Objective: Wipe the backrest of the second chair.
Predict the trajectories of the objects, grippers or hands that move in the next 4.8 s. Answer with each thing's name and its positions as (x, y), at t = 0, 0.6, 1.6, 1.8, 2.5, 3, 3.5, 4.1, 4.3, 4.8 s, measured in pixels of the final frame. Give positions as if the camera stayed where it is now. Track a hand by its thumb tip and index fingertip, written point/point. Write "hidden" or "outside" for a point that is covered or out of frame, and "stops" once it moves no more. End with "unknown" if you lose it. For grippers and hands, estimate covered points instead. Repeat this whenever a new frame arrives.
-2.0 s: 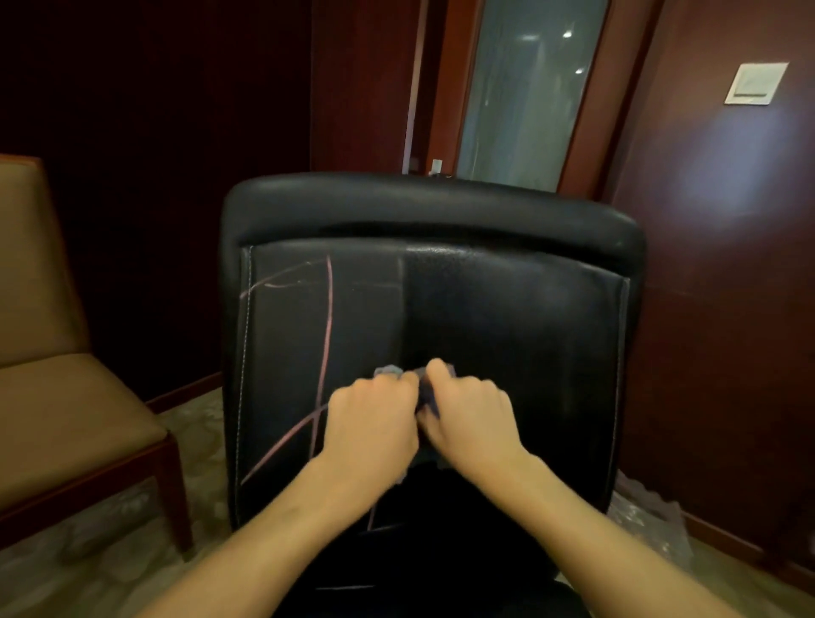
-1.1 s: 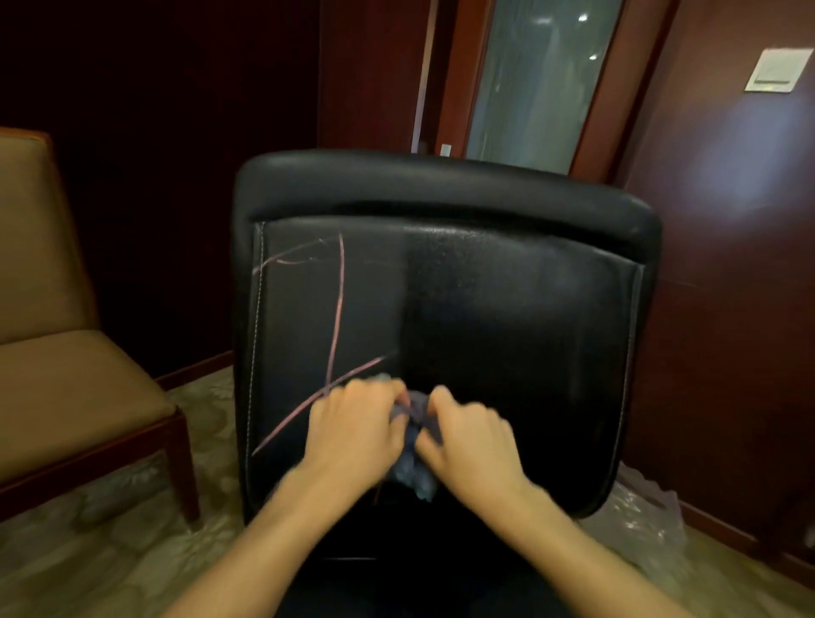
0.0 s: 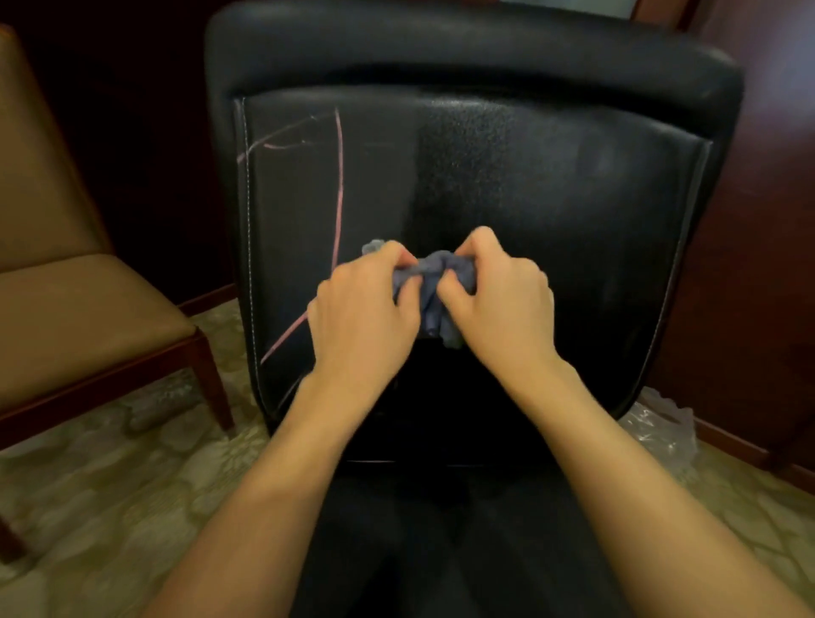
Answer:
blue cleaning cloth: (430, 292) (403, 481) (375, 300) (378, 399) (389, 260) (405, 121) (383, 241) (350, 240) (346, 226) (333, 239)
left hand: (416, 274)/(414, 263) (390, 471)/(390, 459) (354, 283)/(346, 278) (363, 382)/(352, 352) (373, 242)/(358, 223) (371, 79)/(371, 70) (369, 211)/(361, 193) (336, 223)/(333, 207) (331, 199)/(325, 182) (319, 235)/(321, 216)
right hand: (440, 274)/(456, 263) (416, 465)/(424, 455) (387, 283)/(392, 279) (386, 387)/(393, 384) (392, 251)/(409, 244) (420, 69)/(430, 58) (392, 213)/(404, 196) (362, 216)/(375, 190) (359, 191)/(372, 171) (346, 243)/(365, 233)

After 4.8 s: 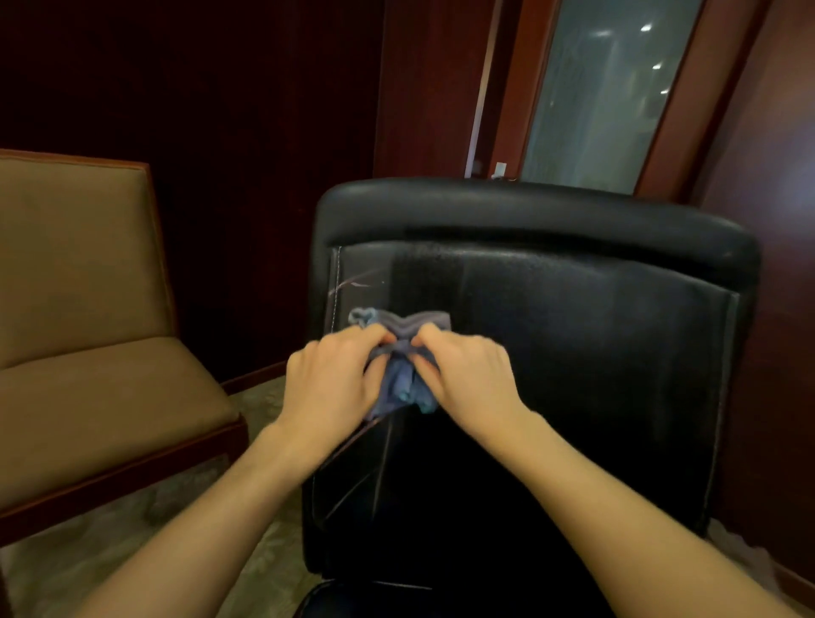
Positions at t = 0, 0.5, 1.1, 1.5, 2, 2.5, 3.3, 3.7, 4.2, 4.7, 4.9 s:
blue cleaning cloth: (400, 361) (408, 297) (393, 480) (402, 377) (376, 580) (343, 521) (337, 568) (338, 428) (349, 472) (371, 249) (360, 313)
left hand: (388, 358)/(392, 341) (395, 294)/(403, 271) (382, 482)/(386, 461) (393, 361)/(391, 347) (368, 577)/(368, 553) (327, 510)/(335, 497) (329, 567)/(327, 565) (324, 419)/(323, 416) (339, 472)/(335, 462) (357, 231)/(354, 232) (349, 300)/(346, 292)
right hand: (409, 364)/(427, 357) (427, 283)/(433, 277) (405, 465)/(413, 454) (407, 364)/(421, 355) (396, 567)/(397, 550) (350, 506)/(358, 499) (347, 557)/(349, 545) (356, 407)/(359, 404) (353, 465)/(366, 449) (381, 226)/(393, 215) (368, 301)/(381, 283)

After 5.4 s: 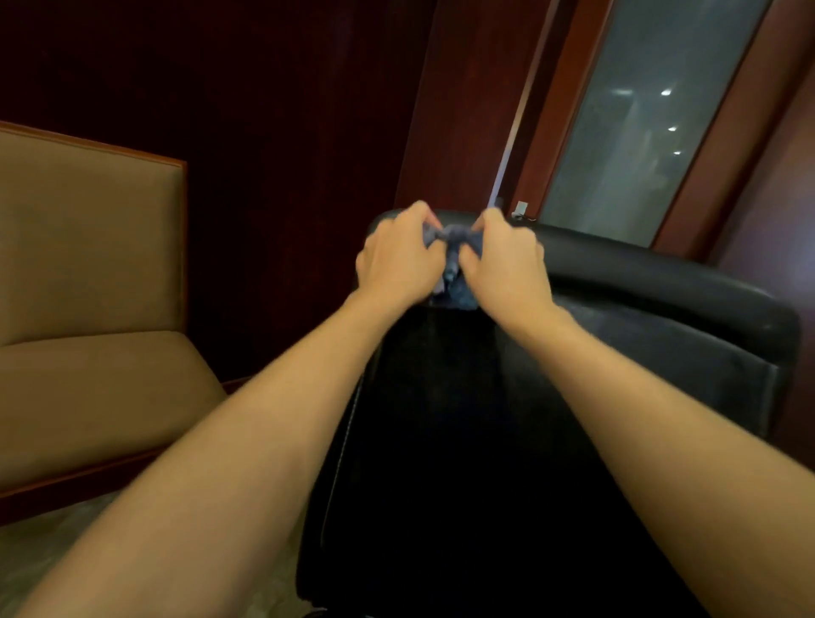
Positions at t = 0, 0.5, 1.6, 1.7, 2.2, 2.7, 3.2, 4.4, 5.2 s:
blue cleaning cloth: (453, 265) (400, 434) (350, 579) (369, 547) (470, 511) (542, 383) (567, 466) (809, 416) (783, 304)
left hand: (439, 239)/(438, 234) (390, 426)/(385, 410) (328, 555)/(323, 552) (345, 529)/(341, 525) (459, 508)/(441, 486) (522, 374)/(513, 363) (556, 457)/(542, 450) (793, 396)/(781, 379) (764, 269)/(753, 248)
right hand: (466, 245)/(477, 235) (407, 429)/(424, 414) (371, 572)/(367, 567) (391, 533)/(393, 528) (484, 516)/(493, 512) (566, 376)/(570, 371) (583, 459)/(595, 450) outside (812, 289)/(799, 290)

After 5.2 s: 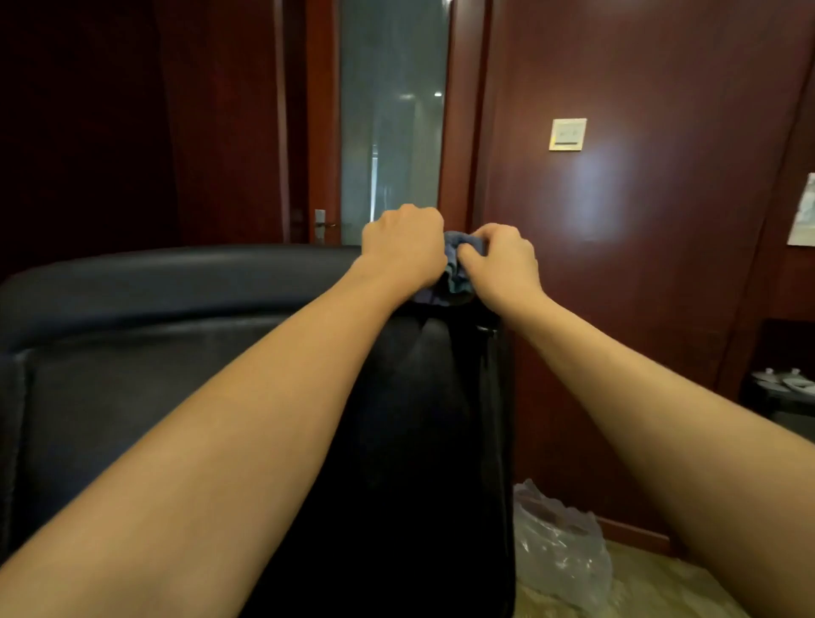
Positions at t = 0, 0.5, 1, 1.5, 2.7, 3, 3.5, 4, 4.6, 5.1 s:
blue cleaning cloth: (455, 266) (92, 277) (10, 494) outside outside outside (479, 601) (576, 399) (714, 376) (538, 310)
left hand: (428, 239)/(423, 221) (56, 248)/(62, 231) outside outside outside outside (457, 576)/(459, 566) (545, 377)/(544, 369) (681, 375)/(680, 359) (505, 319)/(503, 302)
right hand: (466, 248)/(462, 251) (112, 245)/(116, 235) (37, 478)/(44, 451) outside outside outside (506, 606)/(503, 601) (605, 400)/(617, 395) (740, 368)/(758, 360) (563, 289)/(572, 278)

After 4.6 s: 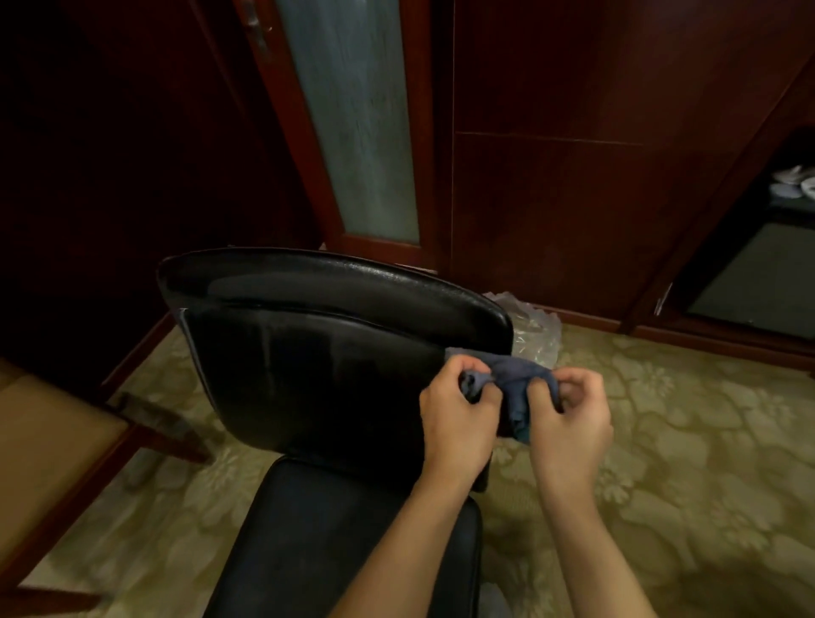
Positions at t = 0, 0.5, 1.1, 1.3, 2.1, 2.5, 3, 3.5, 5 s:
blue cleaning cloth: (509, 389) (394, 325) (433, 309) (392, 295) (174, 331) (102, 368) (117, 332) (187, 411) outside
left hand: (489, 385)/(490, 375) (374, 323)/(371, 310) (413, 305)/(410, 297) (364, 287)/(365, 279) (156, 332)/(155, 328) (102, 378)/(89, 374) (113, 336)/(99, 331) (150, 395)/(151, 377) outside
right hand: (538, 378)/(548, 378) (415, 306)/(425, 294) (456, 293)/(464, 282) (416, 279)/(420, 269) (182, 306)/(186, 298) (97, 340)/(93, 334) (143, 333)/(132, 319) (201, 385)/(203, 364) outside

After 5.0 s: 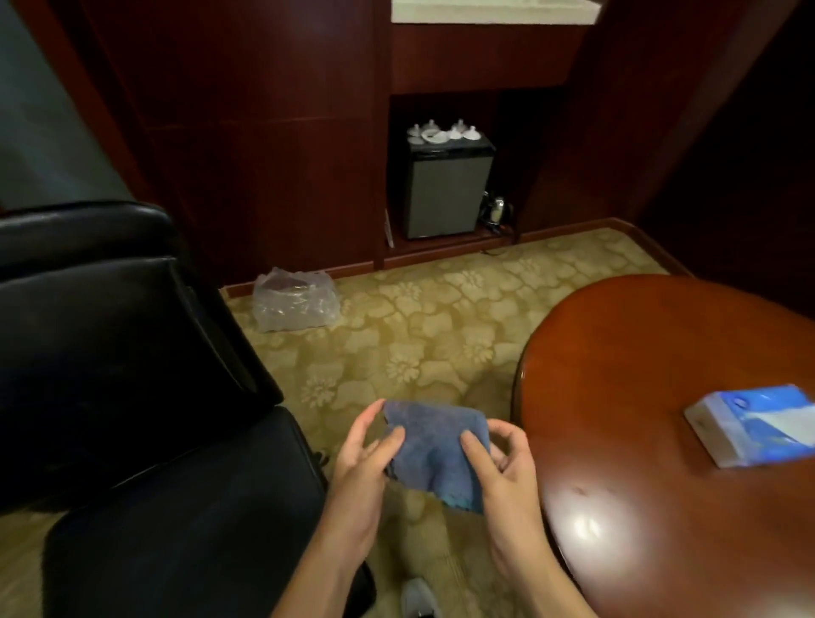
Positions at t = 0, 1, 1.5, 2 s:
blue cleaning cloth: (436, 451) (639, 569) outside outside
left hand: (404, 430)/(388, 401) (619, 532)/(618, 530) outside/(619, 576) outside/(608, 586)
right hand: (464, 436)/(476, 418) (673, 579)/(674, 568) outside outside

